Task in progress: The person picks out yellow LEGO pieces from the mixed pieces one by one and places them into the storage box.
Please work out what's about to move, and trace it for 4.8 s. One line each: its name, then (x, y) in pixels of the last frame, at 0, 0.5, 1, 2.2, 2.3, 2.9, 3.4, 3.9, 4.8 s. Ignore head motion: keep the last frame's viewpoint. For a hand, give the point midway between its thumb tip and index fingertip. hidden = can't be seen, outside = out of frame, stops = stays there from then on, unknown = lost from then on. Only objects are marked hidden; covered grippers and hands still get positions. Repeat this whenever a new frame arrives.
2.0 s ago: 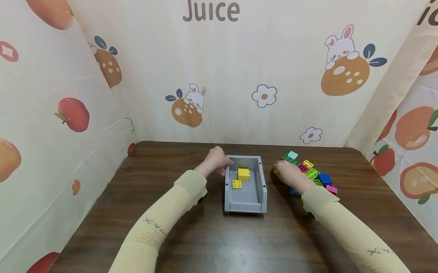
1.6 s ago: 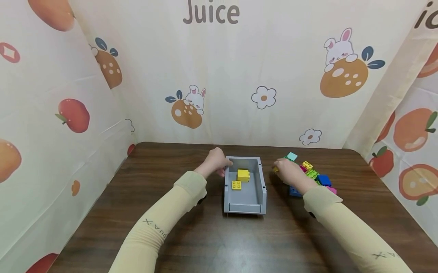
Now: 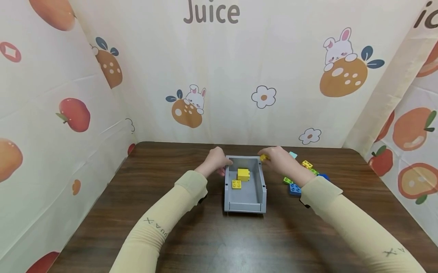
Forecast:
small yellow LEGO brick: (263, 158) (253, 159) (245, 169) (237, 186) (236, 187) (235, 192) stops
right hand: (261, 159) (251, 161) (242, 173) (234, 190) (233, 191) (232, 196) (233, 198) (233, 195) (247, 182)

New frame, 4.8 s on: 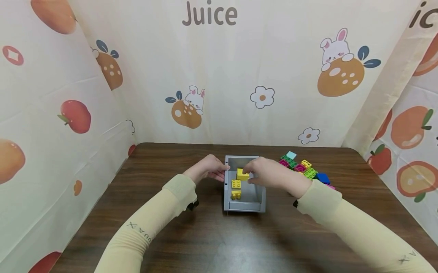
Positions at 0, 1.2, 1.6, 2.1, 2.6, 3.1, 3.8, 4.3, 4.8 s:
tall yellow LEGO brick: (317, 193) (317, 193) (317, 193) (317, 193) (316, 192) (316, 192) (316, 191) (317, 187) (311, 178)
right hand: (245, 182) (286, 175) (298, 179) (307, 187) (312, 192) (314, 194) (315, 194) (314, 189) (309, 182)

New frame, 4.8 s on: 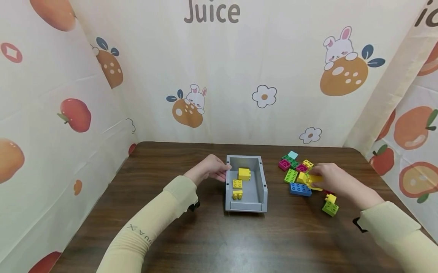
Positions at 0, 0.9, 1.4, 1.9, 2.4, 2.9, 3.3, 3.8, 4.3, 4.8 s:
tall yellow LEGO brick: (315, 179) (293, 162) (281, 160) (268, 160) (260, 163) (255, 170) (253, 175) (250, 183) (249, 188) (248, 191)
right hand: (311, 182) (290, 166) (278, 163) (264, 164) (258, 167) (253, 174) (250, 179) (247, 188) (246, 192) (245, 195)

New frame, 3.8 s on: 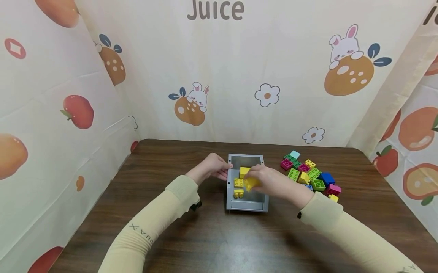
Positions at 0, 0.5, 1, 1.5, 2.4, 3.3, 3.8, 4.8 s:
tall yellow LEGO brick: (252, 183) (251, 188) (250, 191) stops
right hand: (249, 187) (248, 191) (247, 195) (245, 197) (245, 197) (250, 189) (260, 177) (288, 154)

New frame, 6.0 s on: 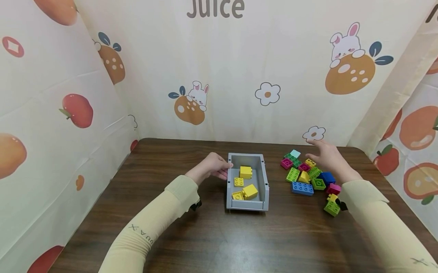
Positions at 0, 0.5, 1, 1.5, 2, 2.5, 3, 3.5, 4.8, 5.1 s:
yellow square LEGO brick: (310, 163) (310, 163) (309, 163) (309, 161) (308, 161) (310, 162) (311, 160) (307, 157) (286, 155) (278, 159)
right hand: (307, 149) (310, 154) (309, 159) (309, 161) (309, 162) (310, 160) (310, 158) (305, 155) (284, 154) (275, 159)

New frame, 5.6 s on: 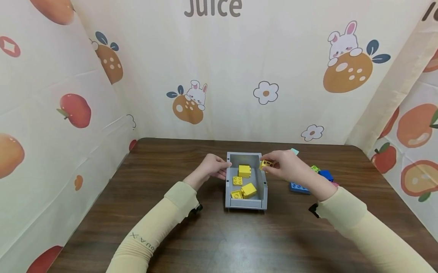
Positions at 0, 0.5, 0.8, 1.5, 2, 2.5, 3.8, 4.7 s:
yellow square LEGO brick: (266, 165) (256, 175) (252, 181) (247, 186) stops
right hand: (262, 167) (251, 179) (246, 184) (242, 190) (241, 188) (241, 185) (250, 178) (282, 163)

